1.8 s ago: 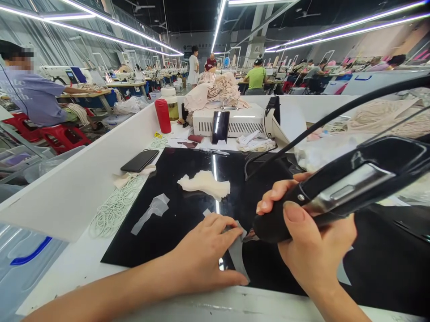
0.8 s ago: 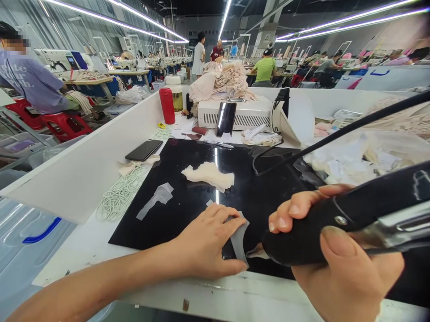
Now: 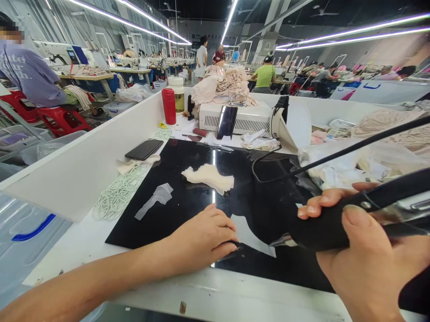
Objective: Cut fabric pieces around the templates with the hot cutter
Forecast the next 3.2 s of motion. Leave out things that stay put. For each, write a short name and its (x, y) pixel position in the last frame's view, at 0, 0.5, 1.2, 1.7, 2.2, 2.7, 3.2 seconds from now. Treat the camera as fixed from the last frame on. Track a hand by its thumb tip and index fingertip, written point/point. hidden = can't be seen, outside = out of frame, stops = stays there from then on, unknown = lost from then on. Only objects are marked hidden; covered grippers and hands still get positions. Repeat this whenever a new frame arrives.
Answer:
black handheld hot cutter: (376, 213) (361, 194) (366, 217) (371, 204) (361, 217) (353, 225) (407, 217)
sheer curved fabric piece: (245, 234) (245, 243) (245, 242) (247, 238) (248, 238) (245, 238) (253, 243)
left hand: (236, 247)/(239, 248) (234, 250)/(247, 245) (234, 256)/(247, 245) (234, 265)/(252, 253) (233, 268)/(251, 253) (234, 270)/(253, 254) (247, 280)/(255, 256)
right hand: (329, 200)/(358, 188) (300, 196)/(321, 180) (316, 217)/(329, 193) (319, 203)/(334, 186) (308, 214)/(323, 193) (302, 231)/(313, 205) (354, 209)/(375, 195)

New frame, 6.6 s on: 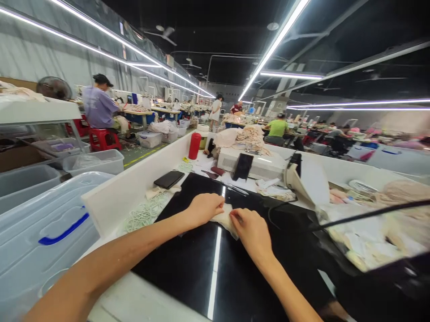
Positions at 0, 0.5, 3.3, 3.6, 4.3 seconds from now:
narrow translucent fabric strip: hidden hidden (233, 306) (237, 301) (248, 320)
left hand: (221, 209)/(218, 210) (224, 212)/(220, 213) (247, 280)/(236, 283) (253, 290)/(239, 290) outside
right hand: (230, 210)/(228, 216) (293, 309)/(282, 294) outside outside/(254, 302) (262, 321)/(246, 312)

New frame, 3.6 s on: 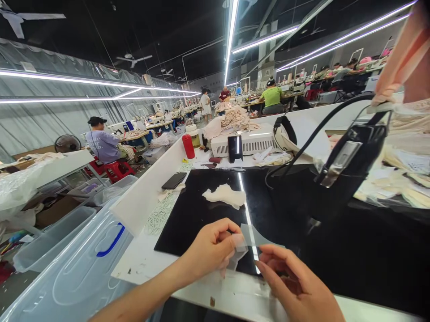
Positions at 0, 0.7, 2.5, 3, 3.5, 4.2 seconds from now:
narrow translucent fabric strip: (241, 250) (250, 261) (246, 252) (247, 249) (248, 252) (251, 261)
left hand: (246, 238)/(239, 243) (258, 271)/(252, 266) (223, 236)/(215, 247) (221, 238)/(217, 242) (228, 250)/(227, 252) (244, 257)/(250, 258)
right hand: (258, 260)/(258, 250) (257, 256)/(247, 255) unknown

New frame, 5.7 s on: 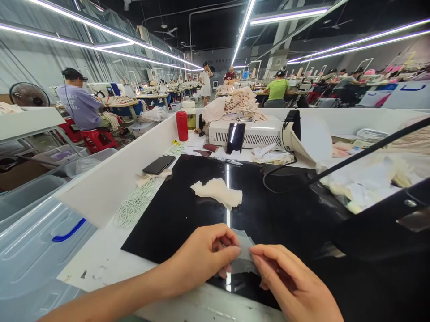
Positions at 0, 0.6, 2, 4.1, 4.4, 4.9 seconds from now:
black handheld hot cutter: (396, 224) (396, 224) (396, 224) hidden (363, 193) (346, 194)
narrow translucent fabric strip: (243, 254) (242, 247) (245, 251) (262, 273) stops
sheer curved fabric piece: (243, 240) (242, 239) (245, 242) (258, 265) stops
left hand: (243, 251)/(239, 251) (239, 242)/(229, 245) (243, 252)/(243, 251) (258, 287)/(250, 263) (256, 287)/(253, 260) (259, 290)/(253, 259)
right hand: (254, 254)/(248, 251) (251, 252)/(245, 240) (253, 252)/(246, 243) unknown

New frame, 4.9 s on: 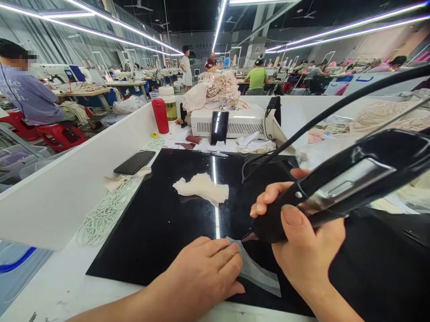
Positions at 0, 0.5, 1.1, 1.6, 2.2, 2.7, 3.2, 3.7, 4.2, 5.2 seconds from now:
black handheld hot cutter: (339, 186) (345, 184) (336, 182) (320, 181) (321, 176) (380, 205) (389, 210) (426, 231) outside outside
narrow translucent fabric strip: (254, 275) (254, 275) (254, 275) (254, 274) (255, 276) (252, 272) (253, 271) (255, 276) (274, 284) (275, 281)
sheer curved fabric piece: (249, 266) (248, 266) (248, 266) (249, 266) (249, 267) (247, 264) (249, 265) (251, 270) (238, 249) (237, 246)
left hand: (249, 291)/(242, 258) (249, 292)/(241, 258) (248, 292)/(242, 257) (250, 292)/(240, 261) (249, 290)/(240, 261) (244, 286)/(242, 259) (246, 284)/(244, 255) (246, 292)/(247, 259) outside/(272, 287) outside/(274, 281)
right hand: (278, 201)/(295, 176) (283, 199)/(299, 175) (273, 196)/(289, 175) (263, 193)/(279, 175) (264, 191)/(278, 172) (311, 221)/(322, 193) (324, 236)/(327, 200) (366, 258)/(369, 219) (375, 261)/(377, 222) (376, 258)/(379, 220)

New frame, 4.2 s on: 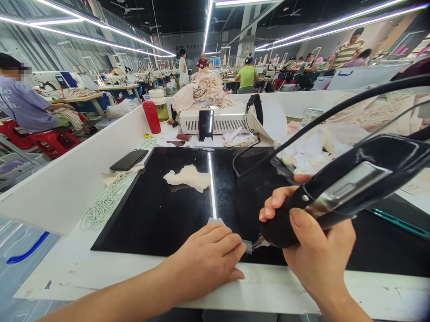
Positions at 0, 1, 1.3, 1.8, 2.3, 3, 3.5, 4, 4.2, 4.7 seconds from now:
black handheld hot cutter: (343, 190) (346, 190) (349, 182) (348, 185) (355, 194) (319, 174) (254, 174) (247, 178) (245, 177) (228, 176)
narrow translucent fabric strip: (246, 247) (248, 246) (250, 246) (250, 246) (249, 245) (222, 237) (206, 237) (202, 239) (200, 241) hidden
sheer curved fabric piece: (219, 224) (220, 223) (220, 223) (219, 222) (219, 223) (221, 232) (208, 234) (203, 236) stops
left hand: (247, 277)/(244, 250) (247, 277)/(247, 246) (247, 277)/(248, 246) (247, 278)/(249, 245) (246, 276)/(249, 245) (201, 246)/(206, 228) (195, 242)/(197, 239) (188, 249)/(194, 241) (188, 256)/(193, 245) (189, 256)/(194, 244)
right hand: (287, 204)/(298, 182) (288, 202)/(299, 181) (292, 193)/(307, 174) (283, 195)/(300, 178) (291, 205)/(304, 184) (257, 199)/(280, 177) (213, 193)/(233, 173) (207, 194)/(228, 176) (207, 195)/(227, 176) (193, 191)/(213, 173)

